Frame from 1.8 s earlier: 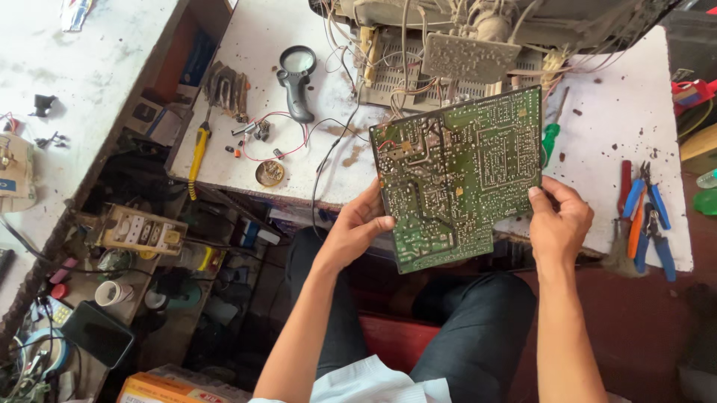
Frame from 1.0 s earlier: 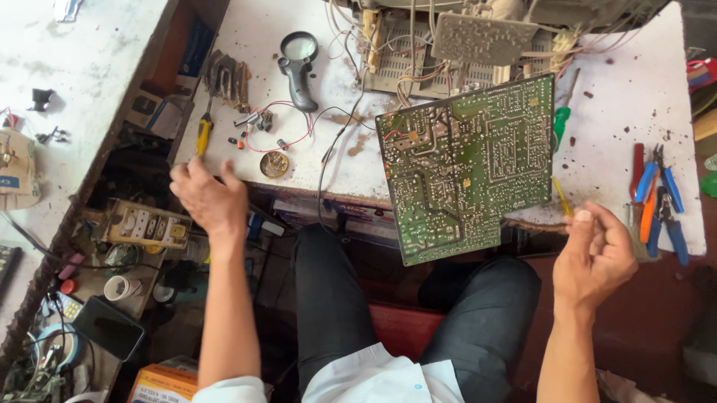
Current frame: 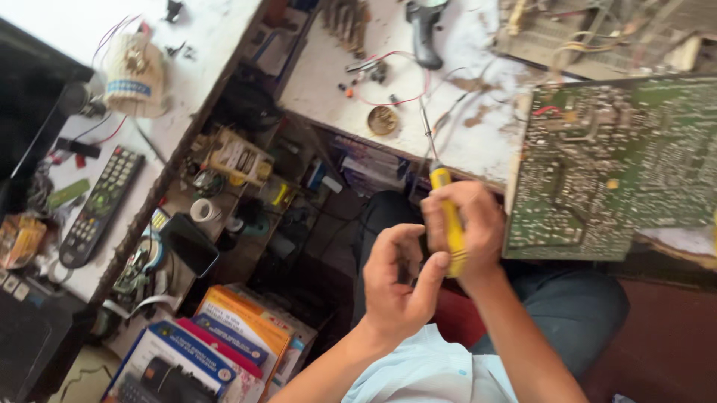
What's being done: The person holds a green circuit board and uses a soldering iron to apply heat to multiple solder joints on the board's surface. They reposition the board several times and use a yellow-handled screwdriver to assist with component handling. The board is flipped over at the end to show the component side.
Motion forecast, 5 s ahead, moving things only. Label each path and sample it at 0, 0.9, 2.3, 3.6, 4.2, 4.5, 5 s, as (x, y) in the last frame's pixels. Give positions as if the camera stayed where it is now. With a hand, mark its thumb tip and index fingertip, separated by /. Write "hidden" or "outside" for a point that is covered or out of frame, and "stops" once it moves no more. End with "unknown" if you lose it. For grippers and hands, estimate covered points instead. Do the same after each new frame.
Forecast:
green circuit board: (611, 168) (611, 168) (608, 186) (603, 195) (616, 199) (618, 192) (620, 191)
yellow-handled soldering iron: (441, 182) (553, 218) (633, 224) (628, 233) (706, 286) outside outside
left hand: (443, 252)/(424, 229) (416, 197)/(425, 192) (593, 110)/(601, 114) (587, 118)/(573, 118) (597, 125)/(589, 126) (590, 120)/(579, 119) (593, 119)/(585, 118)
right hand: (431, 201)/(440, 192) (581, 232)/(569, 211) (635, 242)/(643, 224) (633, 252)/(639, 235) outside/(715, 294) outside/(716, 323) outside

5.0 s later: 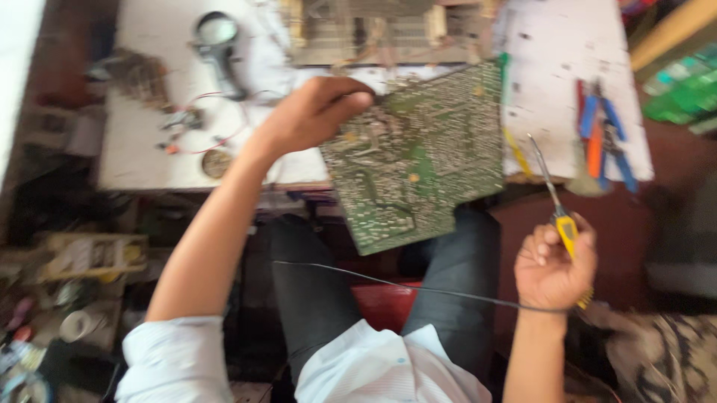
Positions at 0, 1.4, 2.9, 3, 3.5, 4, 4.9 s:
green circuit board: (412, 159) (408, 167) (409, 177) stops
yellow-handled soldering iron: (565, 225) (430, 206) (427, 217) (426, 217) (426, 216) (428, 215) (422, 218)
left hand: (363, 103)/(366, 100) (373, 104)/(383, 106) (381, 110)/(389, 116) (379, 109)/(391, 119) (383, 109)/(378, 121) (382, 109)/(387, 110) (382, 109)/(388, 110)
right hand: (591, 240)/(570, 225) (439, 218)/(440, 202) (437, 232)/(438, 215) (433, 232)/(438, 214) (433, 233)/(436, 214) (436, 230)/(439, 213) (423, 234)/(428, 218)

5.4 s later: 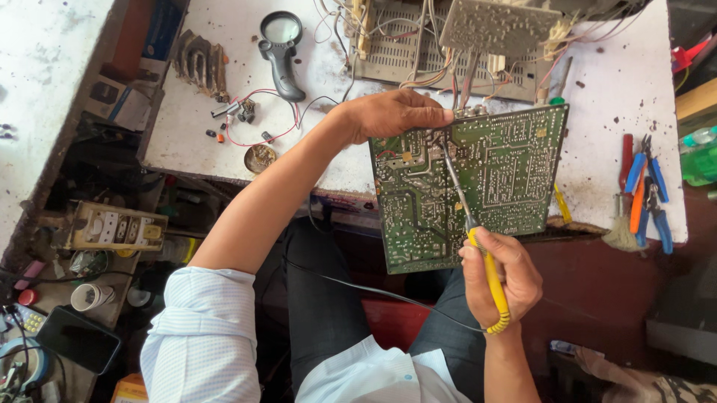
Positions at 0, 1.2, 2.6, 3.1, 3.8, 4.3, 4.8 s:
green circuit board: (465, 187) (457, 192) (493, 237) (489, 202) (480, 208) stops
yellow-handled soldering iron: (474, 234) (570, 186) (593, 263) (589, 207) (529, 277) (513, 262) (511, 265)
left hand: (451, 118)/(447, 122) (382, 143)/(396, 134) (399, 240)/(386, 174) (402, 191)/(388, 150) (457, 149)/(459, 152) (461, 156)/(455, 159) (463, 163)/(463, 166)
right hand: (475, 248)/(484, 233) (540, 182)/(558, 174) (555, 267)/(584, 265) (550, 212)/(581, 208) (557, 293)/(544, 277) (528, 278)/(524, 258) (527, 280)/(521, 261)

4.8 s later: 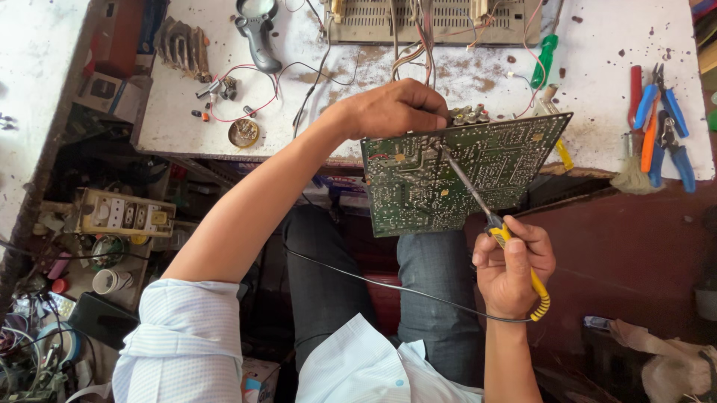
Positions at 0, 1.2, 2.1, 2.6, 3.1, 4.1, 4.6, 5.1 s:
yellow-handled soldering iron: (499, 231) (489, 227) (472, 230) (472, 227) (474, 226) (469, 232) (475, 234) (594, 231)
left hand: (442, 126)/(446, 130) (441, 129)/(453, 125) (444, 120)/(450, 115) (441, 121)/(450, 117) (440, 125)/(452, 118) (439, 126)/(452, 117) (443, 125)/(455, 117) (457, 93)/(438, 121)
right hand: (516, 245)/(510, 226) (501, 245)/(502, 222) (476, 244)/(482, 223) (487, 238)/(483, 221) (494, 231)/(476, 216) (471, 246)/(477, 228) (477, 249)/(484, 230) (623, 244)/(601, 220)

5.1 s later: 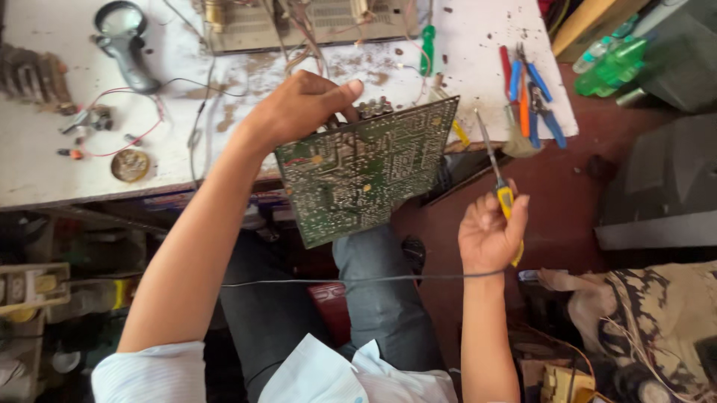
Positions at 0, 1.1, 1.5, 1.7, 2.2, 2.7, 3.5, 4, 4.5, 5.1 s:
yellow-handled soldering iron: (504, 195) (405, 218) (407, 218) (416, 212) (410, 212) (411, 213) (398, 216) (400, 219) (395, 221) (394, 226)
left hand: (357, 89)/(349, 118) (368, 83)/(354, 120) (365, 83)/(358, 122) (370, 92)/(359, 120) (373, 110)/(336, 133) (374, 116)/(333, 133) (374, 115)/(333, 130) (373, 116)/(338, 133) (373, 116)/(340, 132) (371, 107)/(347, 129)
right hand: (528, 200)/(507, 184) (407, 234)/(416, 219) (411, 233)/(417, 218) (429, 220)/(425, 208) (427, 216)/(415, 206) (427, 220)/(421, 209) (411, 225)/(405, 215) (411, 228)/(405, 218) (401, 233)/(403, 221) (397, 239)/(404, 224)

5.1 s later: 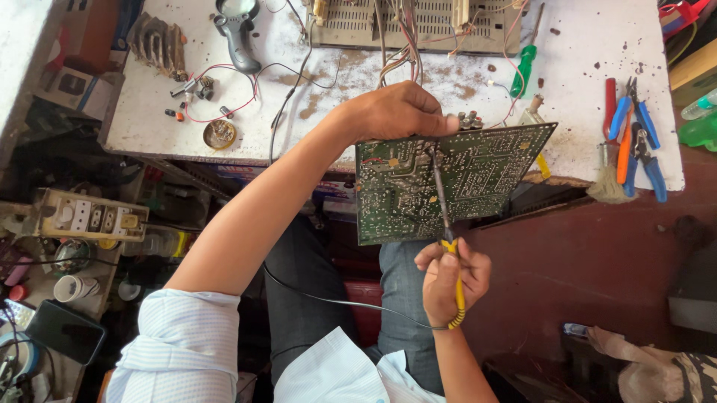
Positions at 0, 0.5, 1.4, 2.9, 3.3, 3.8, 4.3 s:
green circuit board: (446, 182) (447, 187) (444, 165) (448, 182) stops
yellow-handled soldering iron: (449, 245) (454, 260) (462, 290) (460, 260) (456, 262) stops
left hand: (456, 122)/(425, 139) (451, 104)/(435, 146) (431, 141)/(440, 150) (443, 152)/(434, 157) stops
right hand: (449, 259)/(460, 245) (454, 275)/(467, 259) (468, 297)/(476, 280) (468, 275)/(473, 261) (460, 277)/(468, 261) (457, 270)/(466, 256) (451, 274)/(464, 263)

